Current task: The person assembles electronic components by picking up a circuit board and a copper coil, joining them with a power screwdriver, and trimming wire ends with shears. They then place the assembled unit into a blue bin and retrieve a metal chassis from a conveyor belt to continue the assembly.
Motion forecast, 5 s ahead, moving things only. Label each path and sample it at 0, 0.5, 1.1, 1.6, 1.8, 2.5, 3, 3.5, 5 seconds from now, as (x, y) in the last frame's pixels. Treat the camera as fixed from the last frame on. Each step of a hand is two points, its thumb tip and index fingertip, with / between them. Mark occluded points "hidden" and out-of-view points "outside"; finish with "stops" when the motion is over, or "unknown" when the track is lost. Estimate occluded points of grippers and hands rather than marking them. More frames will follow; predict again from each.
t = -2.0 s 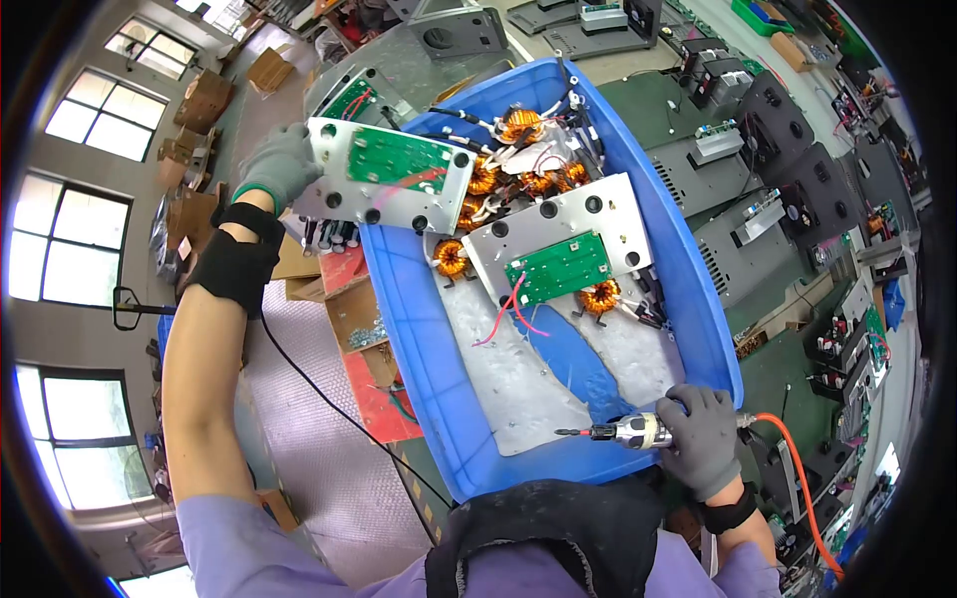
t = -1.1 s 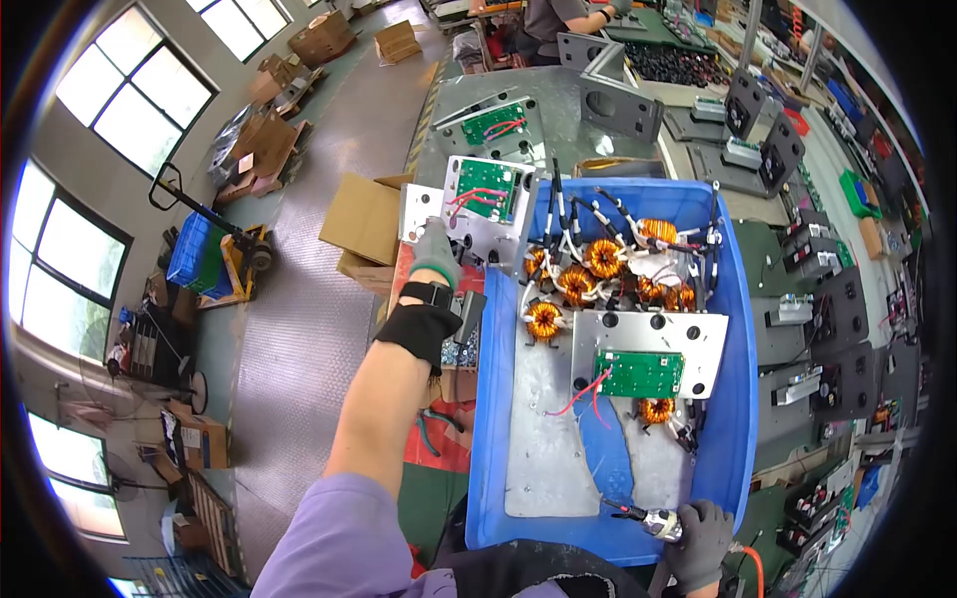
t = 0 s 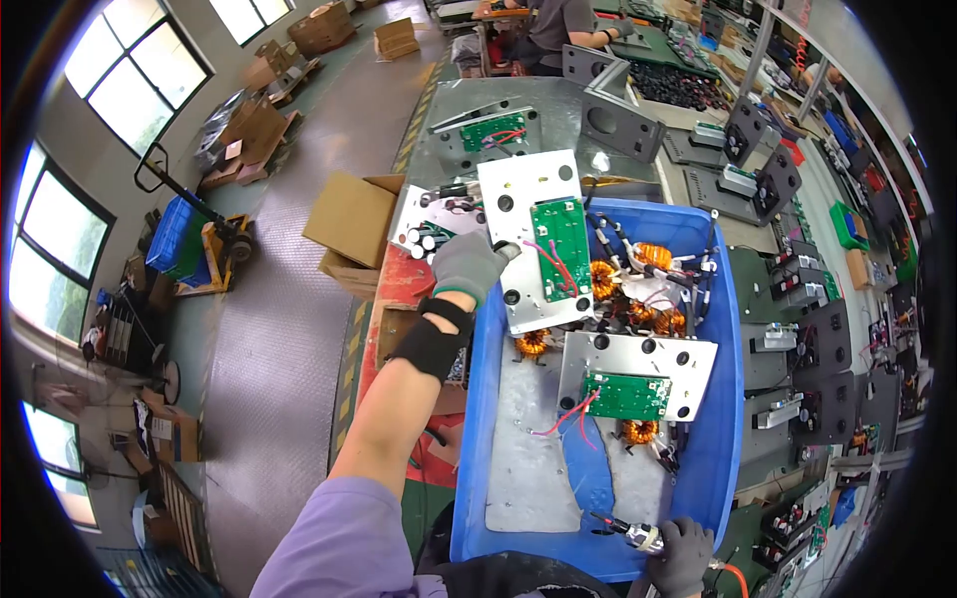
power screwdriver with orange hose: (643, 537) (642, 533) (633, 530) (635, 534) (643, 538) (610, 531) (605, 548) (609, 555) (732, 523)
metal plate with green circuit board and capacitors: (431, 227) (448, 236) (373, 191) (504, 411) (540, 447) (507, 489) stops
left hand: (513, 255)/(479, 259) (424, 232)/(413, 243) (374, 204)/(348, 193) (479, 415)/(473, 370) (521, 456)/(527, 432) (409, 427)/(412, 420) (472, 395)/(472, 390) (409, 399)/(424, 395) (657, 257)/(657, 239)
right hand: (658, 552)/(661, 527) (659, 547)/(657, 523) (651, 545)/(649, 521) (655, 549)/(655, 531) (654, 549)/(659, 532) (611, 547)/(619, 521) (604, 561)/(614, 541) (606, 568)/(621, 544) (711, 540)/(737, 516)

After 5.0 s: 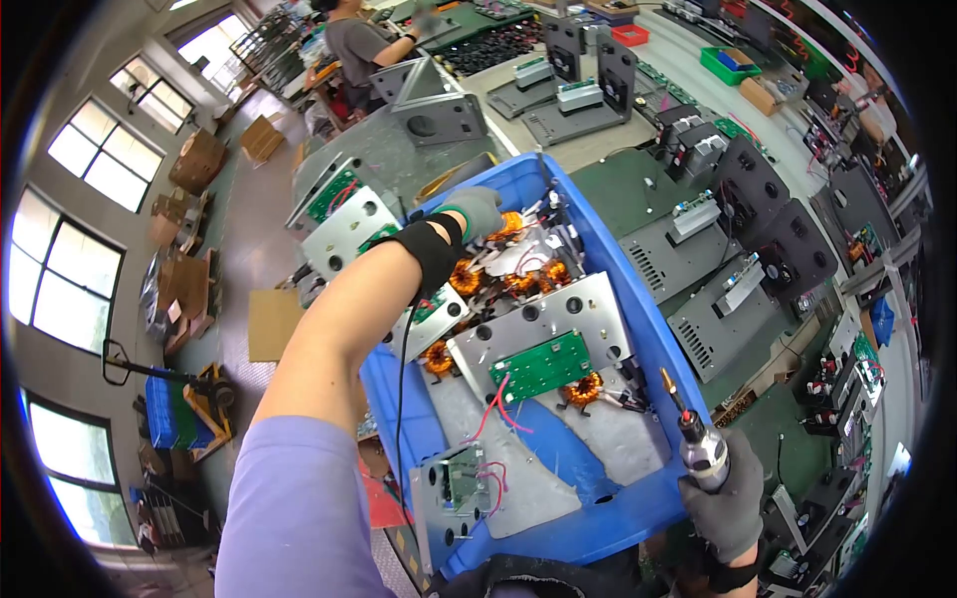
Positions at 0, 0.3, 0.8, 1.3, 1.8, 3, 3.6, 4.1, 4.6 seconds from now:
power screwdriver with orange hose: (704, 453) (710, 464) (694, 479) (560, 511) (560, 511) (560, 503) (549, 501) (572, 501) (585, 500)
copper coil with white leads: (507, 224) (506, 219) (268, 285) (307, 463) (326, 521) (377, 513) (385, 517) (397, 518) (409, 521)
left hand: (497, 226)/(495, 207) (495, 243)/(493, 211) (281, 314)/(245, 292) (336, 488)/(321, 465) (347, 530)/(341, 520) (385, 523)/(370, 491) (392, 527)/(377, 494) (399, 531)/(382, 496) (399, 546)/(388, 496)
right hand: (688, 481)/(705, 444) (695, 490)/(712, 454) (670, 509)/(686, 473) (563, 535)/(548, 506) (572, 524)/(560, 501) (565, 520)/(551, 494) (563, 509)/(536, 485) (590, 509)/(568, 485) (607, 508)/(590, 490)

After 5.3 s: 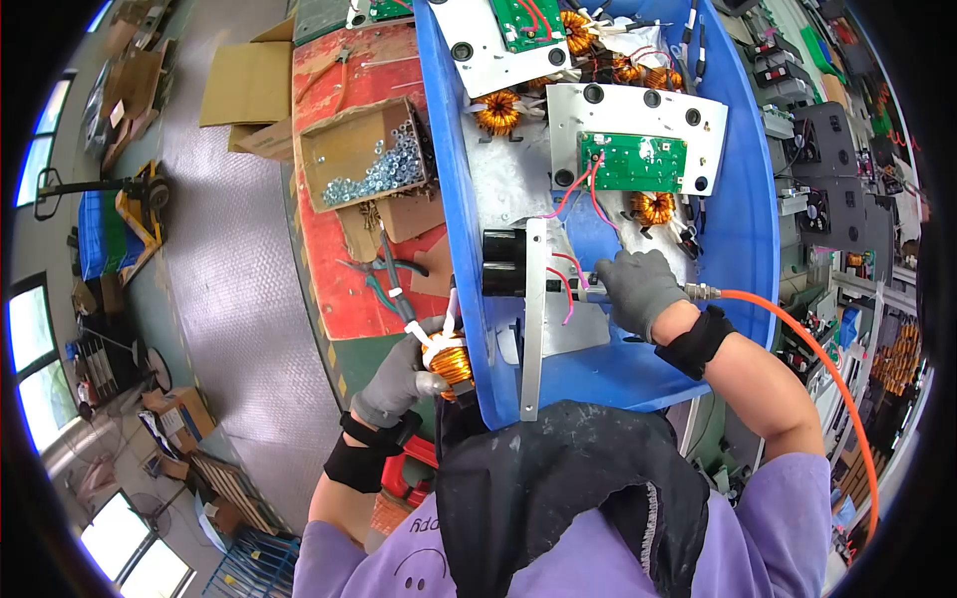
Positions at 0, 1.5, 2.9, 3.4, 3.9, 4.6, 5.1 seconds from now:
power screwdriver with orange hose: (628, 293) (706, 280) (669, 276) (707, 301) (669, 326) (658, 318) (667, 311)
copper coil with white leads: (449, 363) (491, 213) (513, 202) (508, 185) (454, 204) (452, 315) (488, 316)
left hand: (449, 389)/(452, 318) (500, 220)/(459, 174) (497, 254)/(490, 199) (486, 254)/(497, 138) (469, 286)/(423, 167) (464, 374)/(393, 310) (468, 370)/(420, 310)
right hand: (620, 296)/(610, 281) (719, 314)/(729, 265) (714, 304)/(716, 256) (723, 329)/(726, 288) (691, 348)/(688, 311) (672, 341)/(666, 305) (682, 331)/(670, 284)

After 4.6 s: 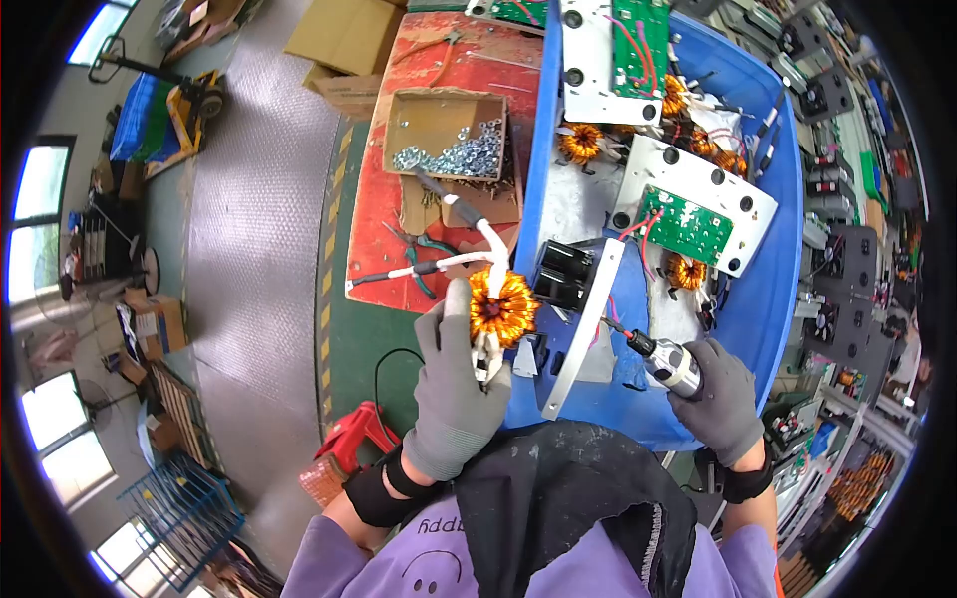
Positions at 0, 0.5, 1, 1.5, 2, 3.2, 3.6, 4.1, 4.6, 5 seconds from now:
power screwdriver with orange hose: (673, 366) (683, 362) (681, 354) (678, 344) stops
copper coil with white leads: (498, 306) (526, 317) stops
left hand: (494, 363)/(453, 281) (501, 360)/(482, 289) (495, 360)/(482, 287) (491, 386)/(482, 292) (389, 168)/(398, 147) (446, 160)/(450, 153) (432, 146)/(434, 141) (399, 152)/(415, 135) (539, 277)/(545, 264) (552, 286)/(556, 266)
right hand: (678, 390)/(683, 357) (689, 383)/(693, 338) (688, 373)/(690, 329) (687, 358)/(684, 317) (679, 355)/(682, 316) (680, 355)/(685, 320) stops

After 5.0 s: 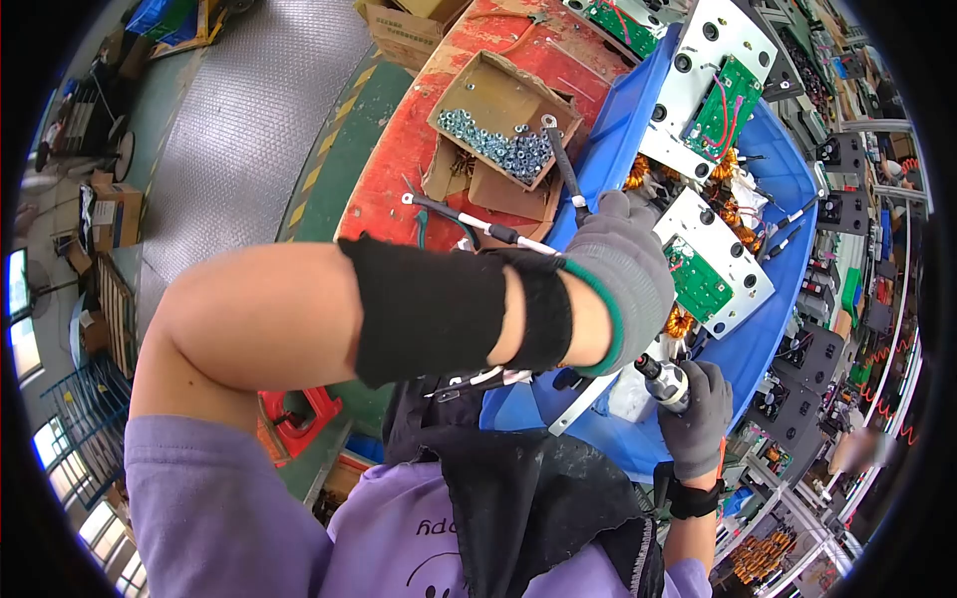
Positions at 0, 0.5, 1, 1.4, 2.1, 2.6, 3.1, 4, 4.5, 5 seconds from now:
power screwdriver with orange hose: (667, 384) (667, 386) (671, 400) (670, 403) (659, 409) stops
left hand: (604, 310)/(609, 292) (584, 321)/(601, 305) (588, 313)/(597, 296) (594, 315)/(599, 298) (585, 310)/(619, 303) (591, 314)/(601, 297) (596, 321)/(605, 299) (596, 312)/(612, 301) (594, 313)/(609, 301) (616, 301)/(632, 295)
right hand: (674, 398)/(685, 364) (670, 398)/(684, 365) (671, 419)/(688, 384) (666, 425)/(683, 389) (660, 433)/(675, 398) (657, 431)/(676, 396) (644, 440)/(668, 402) (646, 439)/(669, 399) (643, 442)/(668, 402) (649, 435)/(670, 401)

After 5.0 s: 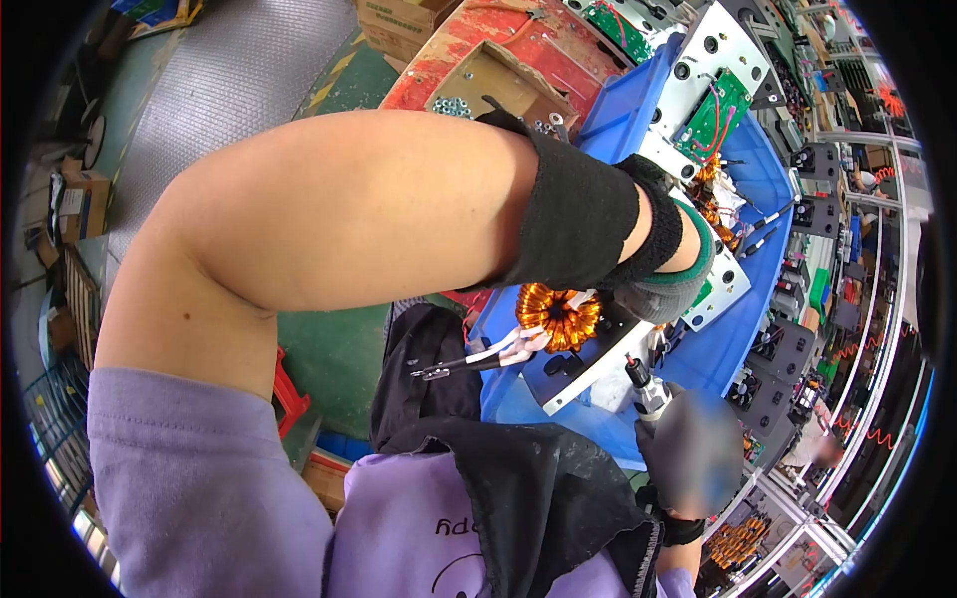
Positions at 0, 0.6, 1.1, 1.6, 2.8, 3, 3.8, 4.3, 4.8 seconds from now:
power screwdriver with orange hose: (649, 395) (658, 382) (645, 374) (655, 399) (608, 439) (611, 451) (596, 419) (607, 416) (621, 417)
metal plate with green circuit board and capacitors: (586, 365) (586, 365) (586, 365) (586, 365) (586, 365) (586, 365) (601, 323) (606, 320) (597, 314)
copper coil with white leads: (559, 312) (559, 312) (559, 312) (559, 312) (559, 312) (559, 312) (594, 247) stops
left hand: (612, 293)/(624, 287) (620, 226)/(627, 211) (468, 117)/(469, 111) (449, 160)/(446, 148) (611, 394)/(589, 371) (611, 411)/(611, 380) (564, 321)/(621, 267) (591, 306)/(618, 284) (588, 315)/(609, 276)
right hand: (644, 421)/(664, 388) (662, 410)/(678, 372) (663, 403)/(683, 367) (657, 421)/(677, 381) (596, 467)/(633, 419) (598, 482)/(631, 434) (595, 451)/(610, 413) (604, 448)/(623, 412) (634, 432)/(647, 414)

